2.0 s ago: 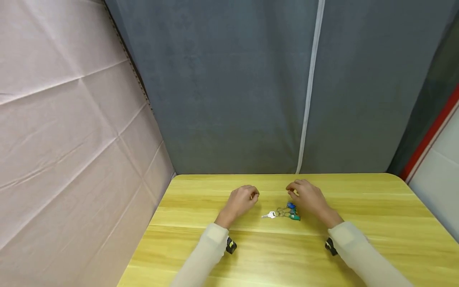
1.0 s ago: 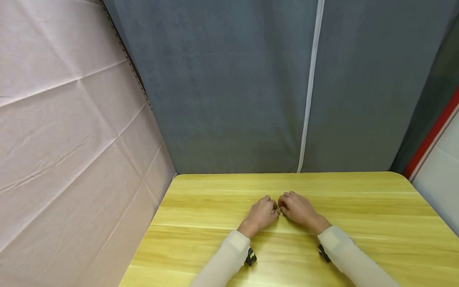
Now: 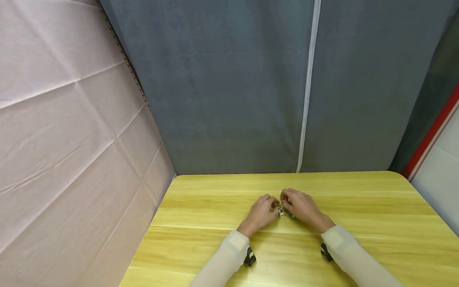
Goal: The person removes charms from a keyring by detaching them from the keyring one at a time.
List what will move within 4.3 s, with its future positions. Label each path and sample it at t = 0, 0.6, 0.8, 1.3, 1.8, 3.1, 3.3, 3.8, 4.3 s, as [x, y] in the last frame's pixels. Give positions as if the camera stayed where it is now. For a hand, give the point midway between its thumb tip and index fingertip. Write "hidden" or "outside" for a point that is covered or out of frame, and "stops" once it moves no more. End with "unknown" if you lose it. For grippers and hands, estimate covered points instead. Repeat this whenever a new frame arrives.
left hand: [279, 208] [280, 205] [278, 201] [277, 198] [276, 197] [282, 199] [283, 200] [280, 199] [279, 199]
right hand: [283, 203] [286, 201] [286, 201] [282, 198] [282, 197] stops

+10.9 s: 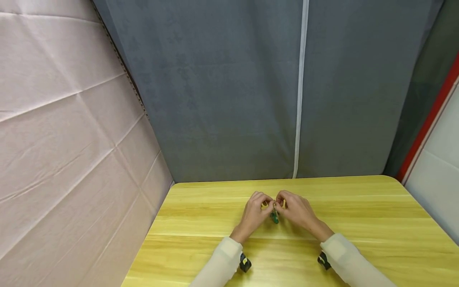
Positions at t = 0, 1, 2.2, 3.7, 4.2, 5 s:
blue charm with small ring: hidden hidden [275, 212] [277, 210] [285, 208] [299, 200]
right hand: [278, 207] [279, 207] [278, 208] [282, 206] [290, 203] [306, 194]

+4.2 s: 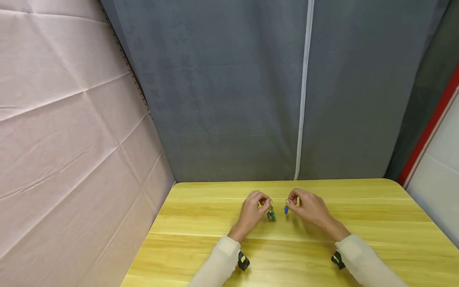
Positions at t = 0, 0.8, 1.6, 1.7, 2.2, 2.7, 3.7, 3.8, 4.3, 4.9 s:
blue charm with small ring: [286, 209] [301, 201] [315, 193] [317, 193] [324, 199] [328, 199] stops
right hand: [292, 204] [307, 195] [321, 187] [323, 187] [330, 192] [338, 194] [350, 200] [350, 200] [350, 201] [306, 197]

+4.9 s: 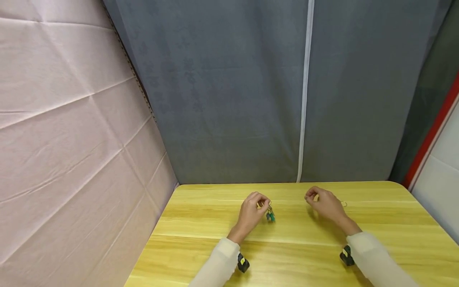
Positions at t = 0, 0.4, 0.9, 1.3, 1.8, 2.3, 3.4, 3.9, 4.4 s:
right hand: [308, 199] [278, 209] stops

